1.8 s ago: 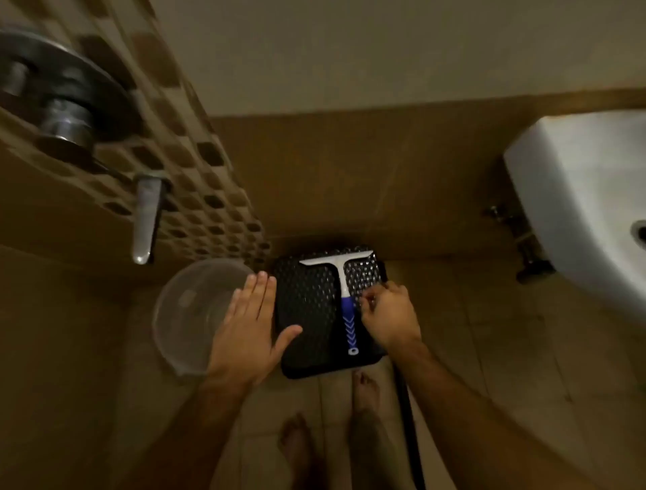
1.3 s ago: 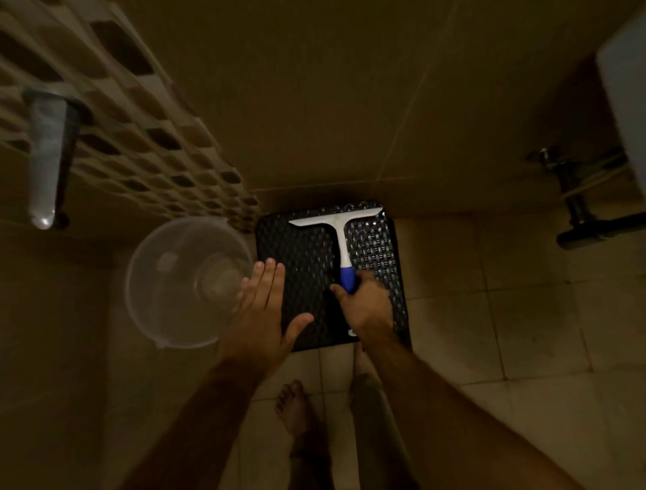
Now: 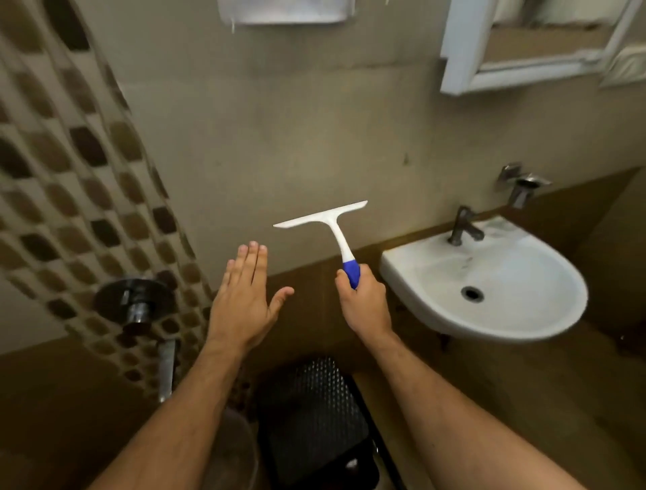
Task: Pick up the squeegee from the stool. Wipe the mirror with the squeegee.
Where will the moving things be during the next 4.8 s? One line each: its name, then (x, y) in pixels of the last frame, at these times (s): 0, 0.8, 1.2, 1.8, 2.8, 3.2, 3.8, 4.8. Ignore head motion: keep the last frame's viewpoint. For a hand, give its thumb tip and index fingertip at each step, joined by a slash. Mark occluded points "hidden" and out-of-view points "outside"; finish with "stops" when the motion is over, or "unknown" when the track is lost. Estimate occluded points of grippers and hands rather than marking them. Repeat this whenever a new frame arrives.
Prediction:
white squeegee with blue handle: (345, 251) outside outside outside outside outside outside outside
left hand: (291, 284)/(259, 246) outside outside outside outside outside outside outside
right hand: (339, 269)/(345, 280) outside outside outside outside outside outside outside

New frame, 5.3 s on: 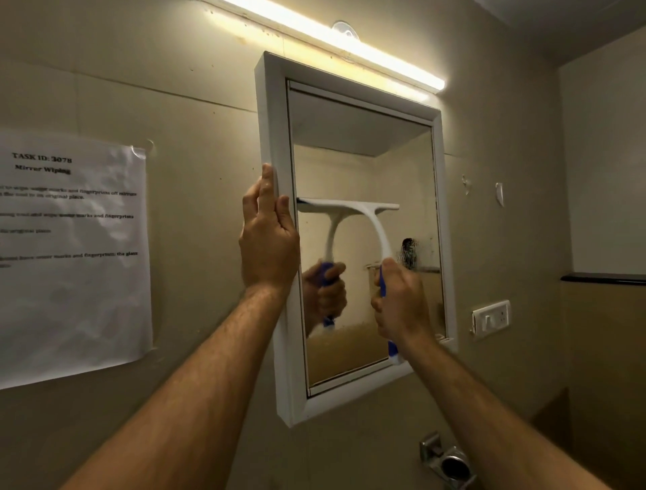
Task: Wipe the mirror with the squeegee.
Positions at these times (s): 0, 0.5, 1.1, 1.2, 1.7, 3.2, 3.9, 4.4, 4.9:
white squeegee with blue handle: (387, 250) (379, 167) (379, 225) (380, 251) (386, 269) (389, 268) (394, 309) (397, 294) (402, 308)
left hand: (282, 195)/(264, 163) (284, 197)/(267, 163) (281, 200)/(266, 168) (279, 207)/(265, 174) (282, 226)/(266, 194) (283, 244)/(267, 213) (282, 260)/(267, 232) stops
right hand: (385, 255)/(372, 282) (383, 174)/(365, 197) (385, 232)/(368, 254) (386, 257)/(367, 281) (392, 276)/(372, 299) (397, 275)/(376, 300) (401, 315)/(382, 340) (405, 300)/(388, 326) (411, 315)/(392, 342)

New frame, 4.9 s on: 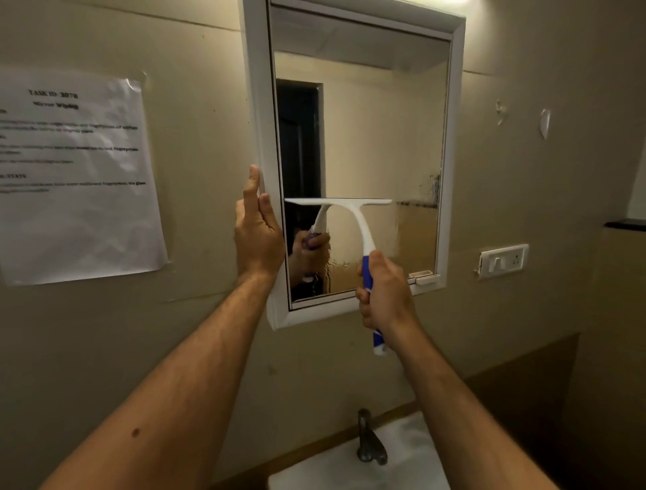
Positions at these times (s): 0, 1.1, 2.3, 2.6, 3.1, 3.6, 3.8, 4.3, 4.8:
white squeegee with blue handle: (368, 243) (365, 263) (367, 289) (370, 311) (372, 334) (371, 329) (371, 283) (364, 236) (373, 182)
left hand: (261, 195)/(250, 167) (261, 200)/(249, 175) (263, 208)/(250, 183) (263, 211)/(250, 185) (267, 214)/(254, 187) (265, 214)/(252, 188) (262, 210)/(253, 187) (257, 159)/(249, 136) (253, 83)/(244, 69)
right hand: (375, 250)/(356, 272) (372, 273)/(355, 291) (372, 299)/(357, 316) (375, 320)/(362, 340) (377, 341)/(366, 365) (377, 336)/(364, 358) (377, 293)/(362, 309) (369, 243)/(355, 266) (379, 189)/(360, 214)

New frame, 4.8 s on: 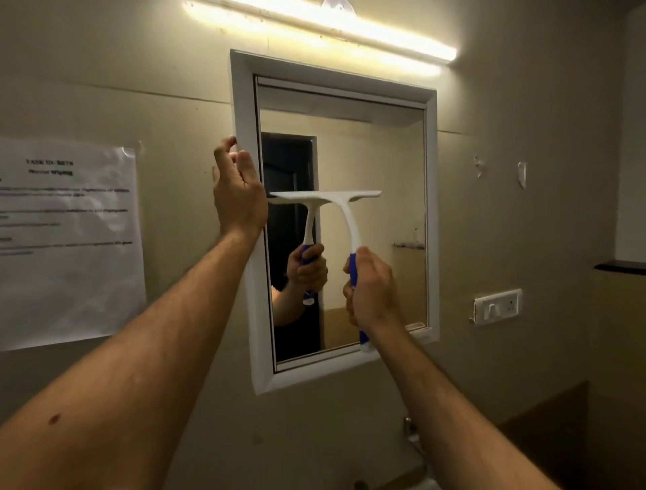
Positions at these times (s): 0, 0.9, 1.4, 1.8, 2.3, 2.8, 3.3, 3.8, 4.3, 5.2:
white squeegee with blue handle: (355, 240) (376, 179) (386, 173) (393, 187) (407, 193) (411, 214) (416, 224) (413, 243) (417, 252) (421, 298)
left hand: (240, 151)/(232, 138) (247, 155)/(234, 137) (248, 156)/(233, 137) (248, 156)/(234, 136) (250, 156)/(234, 137) (250, 156)/(234, 138) (250, 158)/(234, 139) (250, 157)/(234, 137) (251, 179)/(233, 155) (252, 199)/(234, 174)
right hand: (361, 248)/(344, 272) (384, 193)/(375, 191) (400, 185)/(389, 184) (405, 197)/(390, 203) (420, 206)/(407, 207) (423, 225)/(410, 227) (429, 237)/(415, 238) (425, 256)/(411, 256) (428, 264)/(412, 267) (430, 305)/(411, 329)

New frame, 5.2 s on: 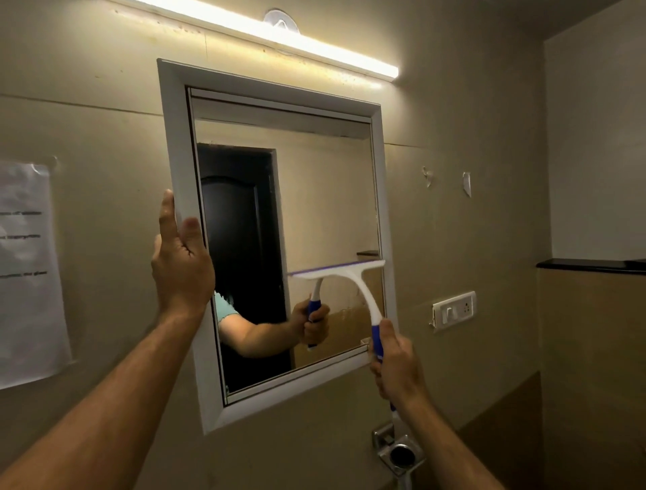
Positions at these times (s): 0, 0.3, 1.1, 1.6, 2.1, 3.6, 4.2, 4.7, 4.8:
white squeegee with blue handle: (374, 312) (373, 323) (373, 343) (370, 344) (366, 357) (303, 359) (306, 396) (310, 424) (312, 418)
left hand: (187, 218)/(166, 192) (189, 225)/(168, 200) (188, 228)/(166, 203) (188, 228)/(165, 204) (188, 230)/(165, 205) (182, 232)/(166, 208) (183, 242)/(171, 217) (182, 271)/(175, 248) (181, 272)/(175, 251)
right hand: (383, 319)/(367, 345) (381, 332)/(366, 360) (383, 354)/(368, 382) (380, 352)/(364, 378) (374, 364)/(359, 390) (310, 368)/(290, 395) (311, 409)/(298, 432) (317, 434)/(302, 465) (319, 428)/(302, 458)

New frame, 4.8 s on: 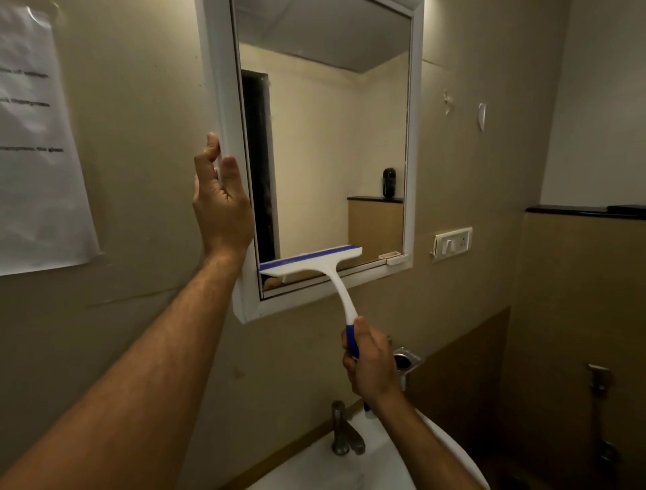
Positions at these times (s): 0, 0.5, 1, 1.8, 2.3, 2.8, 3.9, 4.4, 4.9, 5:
white squeegee with blue handle: (349, 308) (348, 311) (358, 307) (405, 248) (407, 254) (405, 293) (415, 107) (416, 83) (410, 94) (409, 111)
left hand: (223, 156)/(211, 136) (227, 172)/(213, 151) (228, 181)/(218, 161) (232, 129)/(218, 122) (227, 118)/(206, 103) (227, 119)/(206, 106) (222, 23)/outside unknown
right hand: (358, 316)/(341, 341) (357, 318)/(341, 342) (368, 314)/(353, 337) (416, 254)/(393, 276) (418, 258)/(397, 281) (414, 298)/(398, 322) (427, 124)/(406, 131) (430, 98)/(408, 113) (425, 110)/(400, 121) (425, 125)/(397, 138)

